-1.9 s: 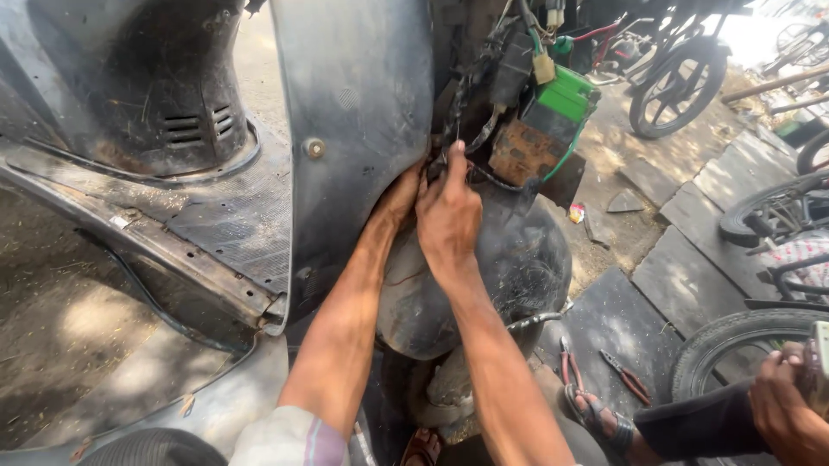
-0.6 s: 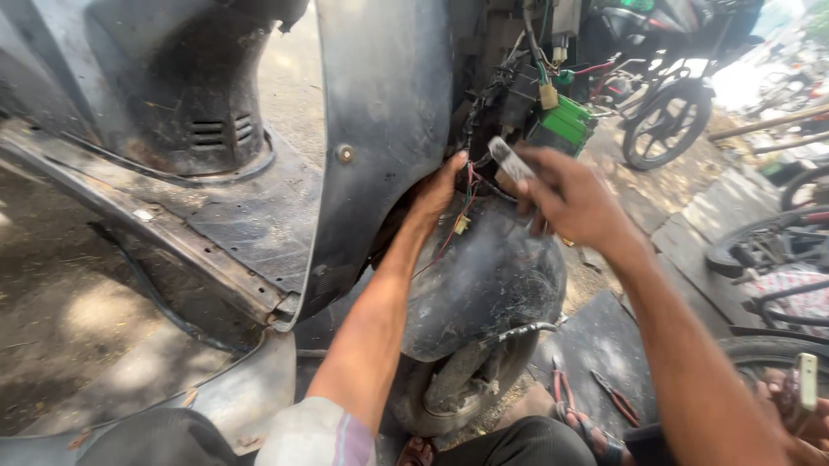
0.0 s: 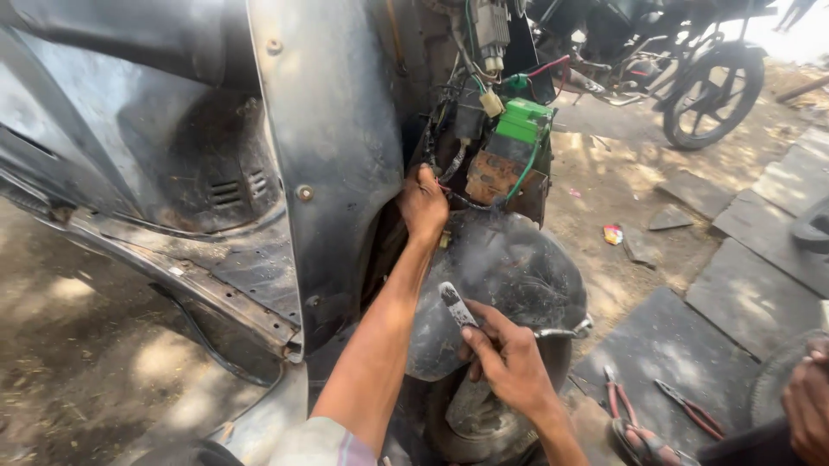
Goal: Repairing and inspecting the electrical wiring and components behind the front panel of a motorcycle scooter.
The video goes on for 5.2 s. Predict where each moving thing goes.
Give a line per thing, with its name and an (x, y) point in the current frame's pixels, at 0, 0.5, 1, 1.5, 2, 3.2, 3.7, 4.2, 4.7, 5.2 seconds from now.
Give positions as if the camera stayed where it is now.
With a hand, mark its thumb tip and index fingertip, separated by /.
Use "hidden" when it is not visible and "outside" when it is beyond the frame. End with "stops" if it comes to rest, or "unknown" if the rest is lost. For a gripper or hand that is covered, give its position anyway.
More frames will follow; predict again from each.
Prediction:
small metal cutter knife: (460, 311) (474, 310) stops
left hand: (427, 164)/(434, 173) (439, 161)/(427, 159) (425, 160)/(423, 158) (434, 163)/(442, 165) (442, 164)/(444, 166) (446, 164)/(451, 165) (444, 171)/(444, 170) (439, 164)/(451, 168) (447, 162)/(450, 163) (450, 156)/(432, 162)
right hand: (467, 331)/(464, 302) (481, 330)/(476, 300) (486, 322)/(484, 297) stops

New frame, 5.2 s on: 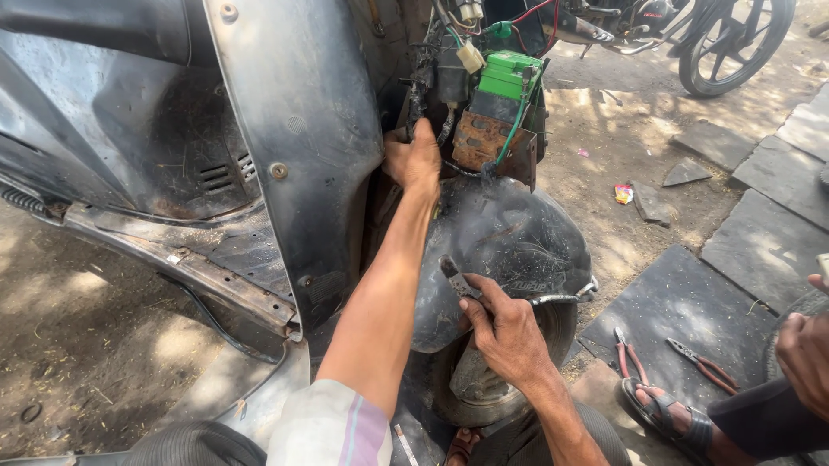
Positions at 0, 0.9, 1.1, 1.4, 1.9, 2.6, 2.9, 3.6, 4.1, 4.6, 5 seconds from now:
small metal cutter knife: (460, 283) (426, 152) (416, 150) (417, 146) (420, 145) (416, 140) (422, 141) (416, 157) (419, 149) (409, 156) (401, 161)
black taped wiring harness: (413, 114) (421, 117) (422, 112) (424, 110) (427, 108) (431, 106) (433, 121) (423, 125) (426, 125) (437, 119) (423, 115)
left hand: (426, 125)/(409, 133) (411, 134)/(422, 127) (411, 133)/(426, 131) (416, 135)/(429, 133) (424, 135)/(423, 132) (426, 139)/(429, 136) (432, 145)/(429, 132) (427, 152)/(429, 142) (438, 152)/(432, 137) (435, 164)/(429, 144) (427, 158)/(427, 139)
right hand: (466, 303)/(465, 280) (428, 166)/(430, 136) (417, 158)/(418, 134) (420, 150)/(420, 129) (426, 152)/(427, 126) (424, 147)/(418, 117) (436, 148)/(424, 131) (422, 170)/(417, 144) (425, 161)/(416, 131) (425, 163)/(418, 131) (408, 174)/(399, 141)

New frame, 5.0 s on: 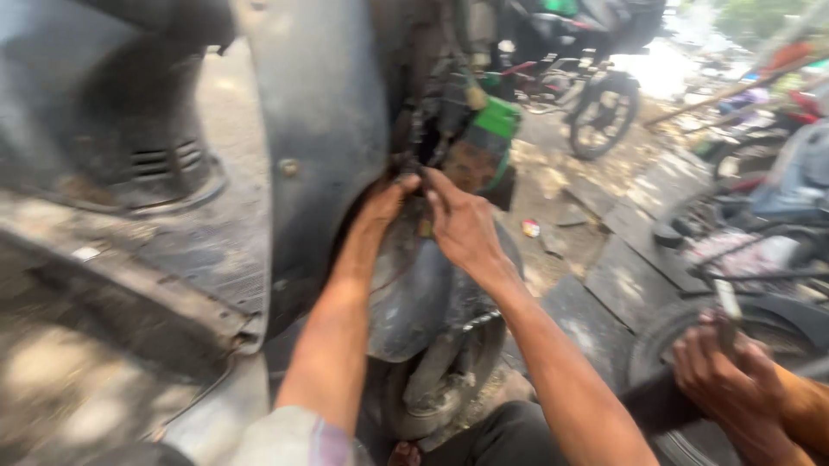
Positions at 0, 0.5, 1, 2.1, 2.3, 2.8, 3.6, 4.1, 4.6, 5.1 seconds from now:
small metal cutter knife: (425, 184) (428, 181) (425, 188) hidden hidden hidden (426, 179) (436, 175) (447, 266) (461, 265)
left hand: (414, 182)/(412, 165) (428, 181)/(413, 162) (431, 183)/(411, 161) (431, 187)/(414, 162) (432, 187)/(412, 162) (430, 186)/(416, 164) (431, 180)/(418, 161) (424, 164)/(418, 160) (421, 151)/(407, 149) (403, 142)/(402, 151)
right hand: (429, 197)/(426, 165) (430, 193)/(438, 157) (431, 194)/(434, 157) (432, 198)/(434, 158) (427, 199)/(428, 161) (429, 199)/(435, 157) (430, 187)/(426, 156) (437, 184)/(435, 158) (449, 273)/(453, 238) (458, 278)/(464, 246)

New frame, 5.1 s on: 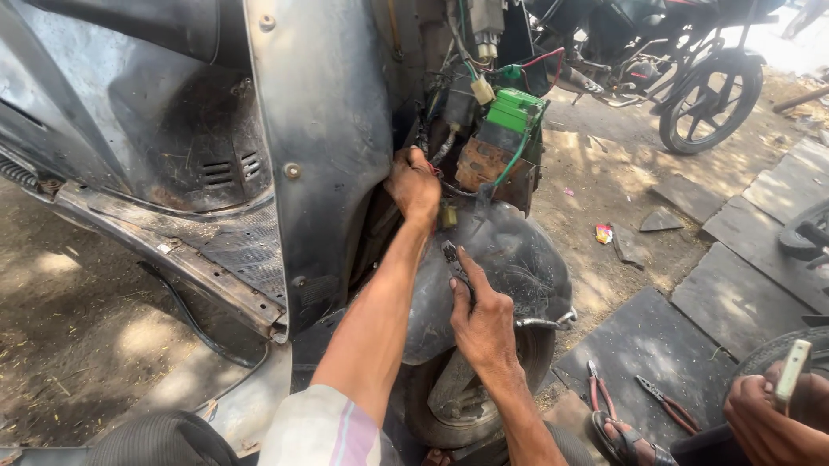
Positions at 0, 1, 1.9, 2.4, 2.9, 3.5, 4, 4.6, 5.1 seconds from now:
small metal cutter knife: (457, 268) (459, 265) (462, 265) (467, 266) (463, 266) (465, 268) (454, 230) (425, 135) (422, 145)
black taped wiring harness: (421, 136) (420, 135) (422, 127) (426, 127) (426, 118) (421, 134) (428, 133) (428, 129) (436, 122)
left hand: (412, 145)/(416, 154) (405, 138)/(407, 141) (425, 139)/(419, 134) (419, 137)/(415, 136) (424, 128)/(421, 131) (407, 131)/(423, 135) (410, 136)/(425, 139) (409, 135)/(430, 142) (419, 130)/(440, 136)
right hand: (454, 282)/(461, 249) (459, 282)/(466, 248) (463, 281)/(471, 246) (467, 281)/(475, 247) (462, 284)/(468, 249) (462, 286)/(469, 251) (452, 249)/(466, 211) (422, 146)/(427, 115) (419, 159)/(427, 126)

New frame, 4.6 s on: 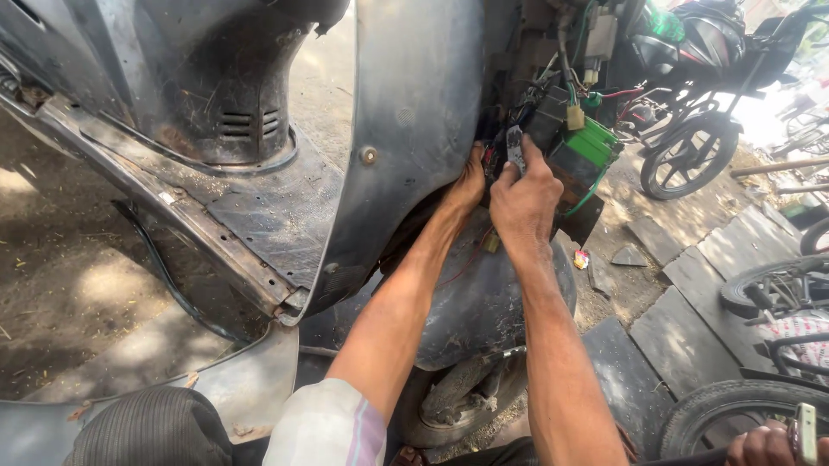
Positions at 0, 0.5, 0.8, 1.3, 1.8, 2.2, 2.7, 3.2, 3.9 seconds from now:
small metal cutter knife: (516, 153) (506, 161) (515, 151) (520, 157) (528, 151) (519, 158) (522, 155) (513, 170) (523, 158)
right hand: (510, 163)/(523, 133) (501, 175)/(516, 143) (510, 163)/(527, 132) (517, 170)/(526, 136) (516, 165)/(534, 134) (511, 171)/(529, 138) (516, 168)/(534, 139) (506, 181)/(522, 152) (515, 171)/(531, 143)

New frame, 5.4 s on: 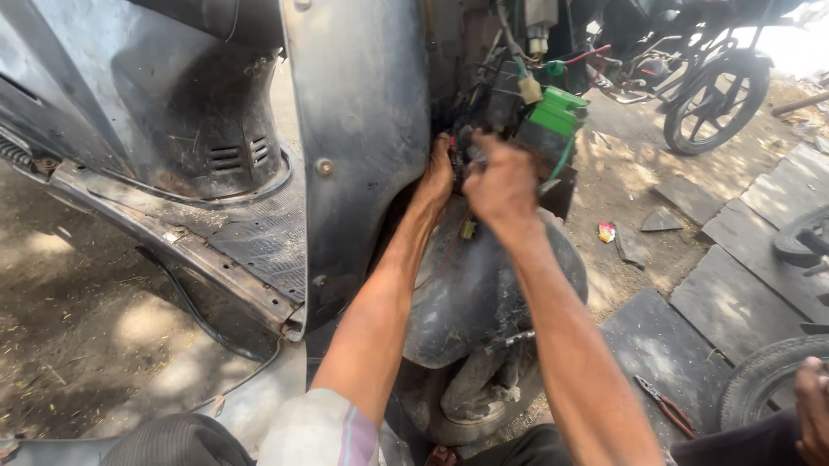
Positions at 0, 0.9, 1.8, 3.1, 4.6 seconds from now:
small metal cutter knife: (471, 151) hidden (623, 401) hidden hidden
black taped wiring harness: (457, 133) (460, 115) (471, 140) (462, 122) (460, 133)
left hand: (440, 138)/(464, 147) (453, 116)/(445, 122) (476, 105)/(449, 75) (458, 118)/(447, 106) (472, 105)/(455, 87)

